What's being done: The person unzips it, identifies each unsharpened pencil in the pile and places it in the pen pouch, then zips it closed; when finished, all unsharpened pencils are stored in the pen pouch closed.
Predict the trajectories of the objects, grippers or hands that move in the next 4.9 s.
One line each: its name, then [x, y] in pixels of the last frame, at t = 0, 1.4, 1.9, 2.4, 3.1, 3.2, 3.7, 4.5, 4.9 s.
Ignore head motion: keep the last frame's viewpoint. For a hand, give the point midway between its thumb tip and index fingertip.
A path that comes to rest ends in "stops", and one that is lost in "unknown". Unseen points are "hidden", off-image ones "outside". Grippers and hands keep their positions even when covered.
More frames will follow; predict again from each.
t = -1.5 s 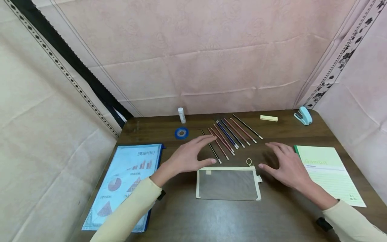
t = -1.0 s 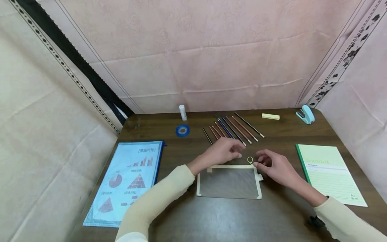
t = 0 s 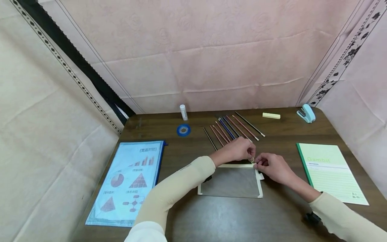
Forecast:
mesh pen pouch with cream zipper: [230, 182] [221, 183] [224, 177] [227, 173] [229, 170] [226, 169] [220, 165] [211, 162] [209, 164]
left hand: [251, 158] [235, 169] [222, 168] [208, 163] [187, 157] [186, 155] [184, 146] [206, 157] [206, 158]
right hand: [254, 165] [248, 169] [254, 167] [259, 164] [261, 163] [259, 165] [248, 170] [230, 175] [227, 178]

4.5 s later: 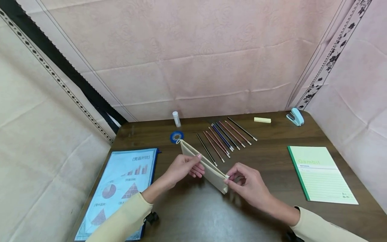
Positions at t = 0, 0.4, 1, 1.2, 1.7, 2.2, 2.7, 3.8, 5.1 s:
mesh pen pouch with cream zipper: [205, 167] [203, 169] [197, 175] [197, 177] [197, 178] stops
black pencil: [207, 150] [207, 150] [207, 150] [207, 150] [207, 150] [210, 150] [208, 152] [207, 151] [206, 166]
left hand: [200, 162] [201, 163] [199, 167] [198, 168] [198, 169] stops
right hand: [225, 179] [221, 182] [219, 170] [215, 158] [206, 146] [203, 148] [203, 153] [203, 152] [205, 168]

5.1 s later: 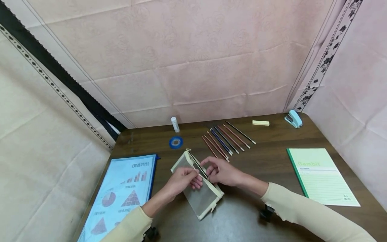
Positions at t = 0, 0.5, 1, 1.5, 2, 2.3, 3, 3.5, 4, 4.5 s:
right hand: [204, 172] [204, 174] [205, 168] [209, 154] [211, 147] [211, 147] [209, 151] [210, 152] [210, 152] [206, 152]

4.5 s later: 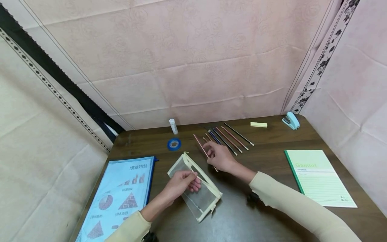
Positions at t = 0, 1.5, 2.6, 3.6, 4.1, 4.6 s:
red pencil: [206, 153] [203, 175] hidden hidden hidden hidden
right hand: [205, 153] [204, 176] [205, 167] [223, 137] stops

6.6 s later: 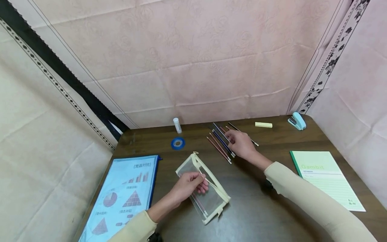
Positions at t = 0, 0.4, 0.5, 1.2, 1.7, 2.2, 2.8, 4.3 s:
blue pencil: [226, 138] [224, 140] [222, 142] [212, 164] [208, 173] [208, 176] hidden hidden
right hand: [226, 140] [224, 142] [222, 144] [211, 165] [210, 177] [211, 179] [211, 174] [227, 133]

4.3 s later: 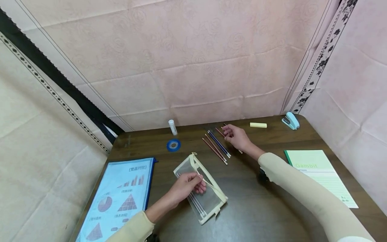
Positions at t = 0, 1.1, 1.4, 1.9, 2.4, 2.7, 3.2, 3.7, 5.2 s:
red pencil: [229, 140] [227, 142] [227, 142] [226, 142] [225, 138] [220, 142] [215, 155] [208, 168] hidden
right hand: [222, 134] [222, 138] [222, 138] [221, 139] [222, 136] [218, 139] [211, 150] [206, 164] [217, 147]

